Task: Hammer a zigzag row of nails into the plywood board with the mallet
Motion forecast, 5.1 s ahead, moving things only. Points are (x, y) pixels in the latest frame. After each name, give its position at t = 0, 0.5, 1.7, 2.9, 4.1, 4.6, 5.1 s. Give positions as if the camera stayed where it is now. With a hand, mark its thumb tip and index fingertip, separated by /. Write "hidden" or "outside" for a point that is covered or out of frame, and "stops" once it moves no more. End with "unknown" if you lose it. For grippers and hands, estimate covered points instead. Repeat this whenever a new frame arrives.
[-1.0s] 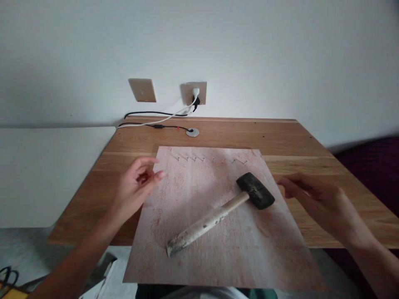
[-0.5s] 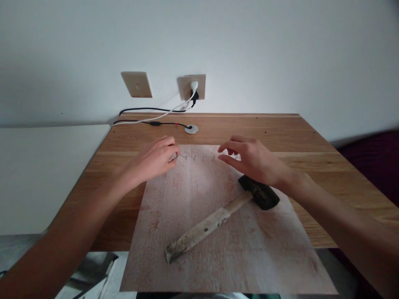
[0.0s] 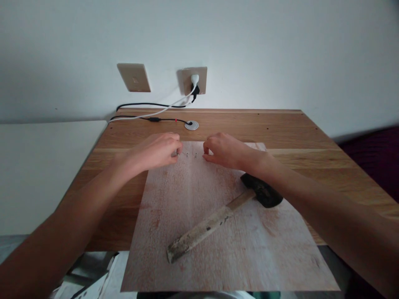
small metal nail: (178, 153) (178, 153) hidden (182, 155) hidden (191, 181) (191, 181)
small metal nail: (204, 154) (204, 155) (204, 154) (215, 180) stops
small metal nail: hidden hidden hidden (216, 155) (213, 155) (222, 185) (222, 185)
left hand: (173, 155)/(175, 158) (173, 154)/(174, 158) (175, 150)/(168, 156) (176, 156)/(178, 158) (198, 182)/(192, 184) (183, 156)/(187, 156) (188, 153)/(185, 155)
right hand: (203, 156)/(207, 155) (202, 159)/(204, 154) (208, 154)/(201, 156) (221, 155)/(212, 158) (217, 155)/(211, 158) (221, 158)/(216, 159) (225, 155)/(229, 159)

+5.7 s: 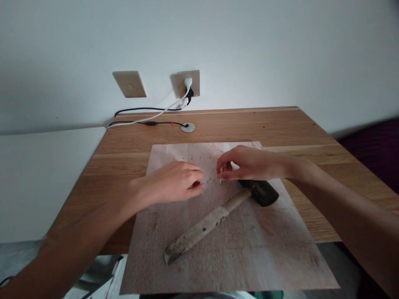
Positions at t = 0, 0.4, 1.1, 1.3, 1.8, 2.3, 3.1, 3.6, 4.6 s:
small metal nail: (202, 184) (195, 195) stops
small metal nail: (191, 156) (192, 155) (194, 154) (196, 162) (203, 187) (203, 187) (203, 187) hidden hidden
small metal nail: hidden hidden (232, 155) (230, 155) (206, 192) (206, 192) (206, 192) hidden hidden
small metal nail: hidden hidden hidden hidden hidden (244, 153) (219, 169) (205, 192) (205, 192)
left hand: (202, 183)/(191, 188) (189, 154)/(194, 152) (195, 155)/(189, 155) (205, 164)/(194, 167) (199, 173)/(194, 175) (190, 167)/(188, 170) (172, 172)/(173, 177) (154, 179)/(158, 181) (132, 205)/(136, 196)
right hand: (218, 174)/(220, 176) (226, 151)/(228, 152) (235, 152)/(234, 157) (230, 155)/(230, 160) (218, 167)/(219, 171) (239, 150)/(251, 159) (224, 167)/(221, 172) (223, 176)/(218, 176) (286, 196)/(283, 188)

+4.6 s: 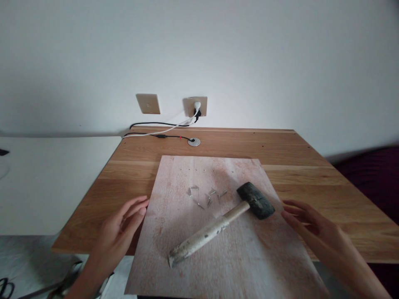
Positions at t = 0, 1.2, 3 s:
plywood board: (218, 218) (144, 197) (135, 195)
left hand: (146, 207)/(146, 200) (85, 180)/(77, 182) (74, 178)/(74, 183)
right hand: (284, 212)/(282, 205) (200, 196)/(198, 191) (188, 206)/(184, 198)

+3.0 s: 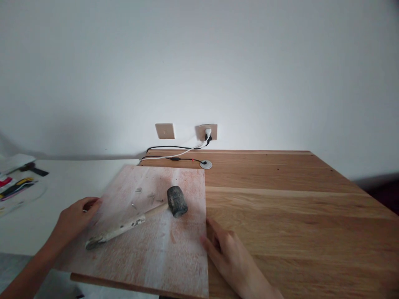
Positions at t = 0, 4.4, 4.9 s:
plywood board: (152, 219) (229, 238) (229, 238)
left hand: (100, 199)/(98, 204) (208, 205)/(219, 209) (200, 185)/(204, 185)

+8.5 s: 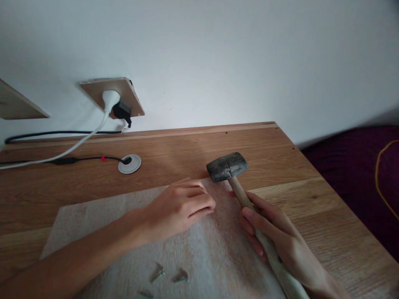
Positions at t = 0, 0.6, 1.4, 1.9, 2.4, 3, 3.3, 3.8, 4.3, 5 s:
rubber mallet with wooden handle: (249, 210) (244, 212) (248, 231) outside outside outside outside outside outside outside
left hand: (214, 208)/(210, 212) (211, 204)/(212, 208) (204, 210)/(208, 218) (192, 248)/(198, 257) (191, 252)/(199, 256) (193, 249)/(198, 260) (194, 249)/(203, 253) (195, 252)/(213, 236) (196, 250)/(215, 236) (193, 255)/(214, 226)
right hand: (239, 205)/(236, 214) (231, 203)/(237, 217) (231, 219)/(241, 226) (220, 280)/(236, 283) outside outside outside/(254, 294) outside/(237, 292) outside/(240, 292) outside/(238, 286)

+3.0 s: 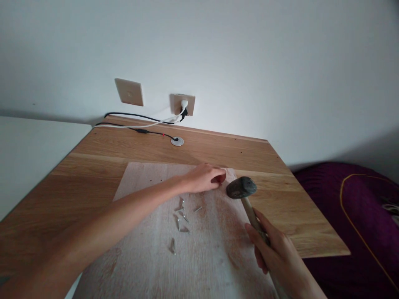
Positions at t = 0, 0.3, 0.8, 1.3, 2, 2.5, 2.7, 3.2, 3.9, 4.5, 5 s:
rubber mallet with wooden handle: (252, 220) (258, 218) (251, 212) (251, 213) (248, 213) (248, 215) (249, 212) (251, 213) (252, 214) (250, 213) (253, 225)
left hand: (217, 182)/(219, 186) (217, 182)/(223, 182) (218, 183)/(228, 176) (218, 183)/(229, 176) (217, 183)/(230, 169) stops
right hand: (246, 223)/(243, 211) (251, 218)/(247, 206) (243, 211)/(239, 200) (243, 212)/(240, 202) (240, 213)/(239, 200) (238, 213)/(238, 201) (242, 211)/(242, 198) (241, 213)/(241, 200) (242, 213)/(241, 202) (242, 214)/(240, 202) (245, 229)/(245, 215)

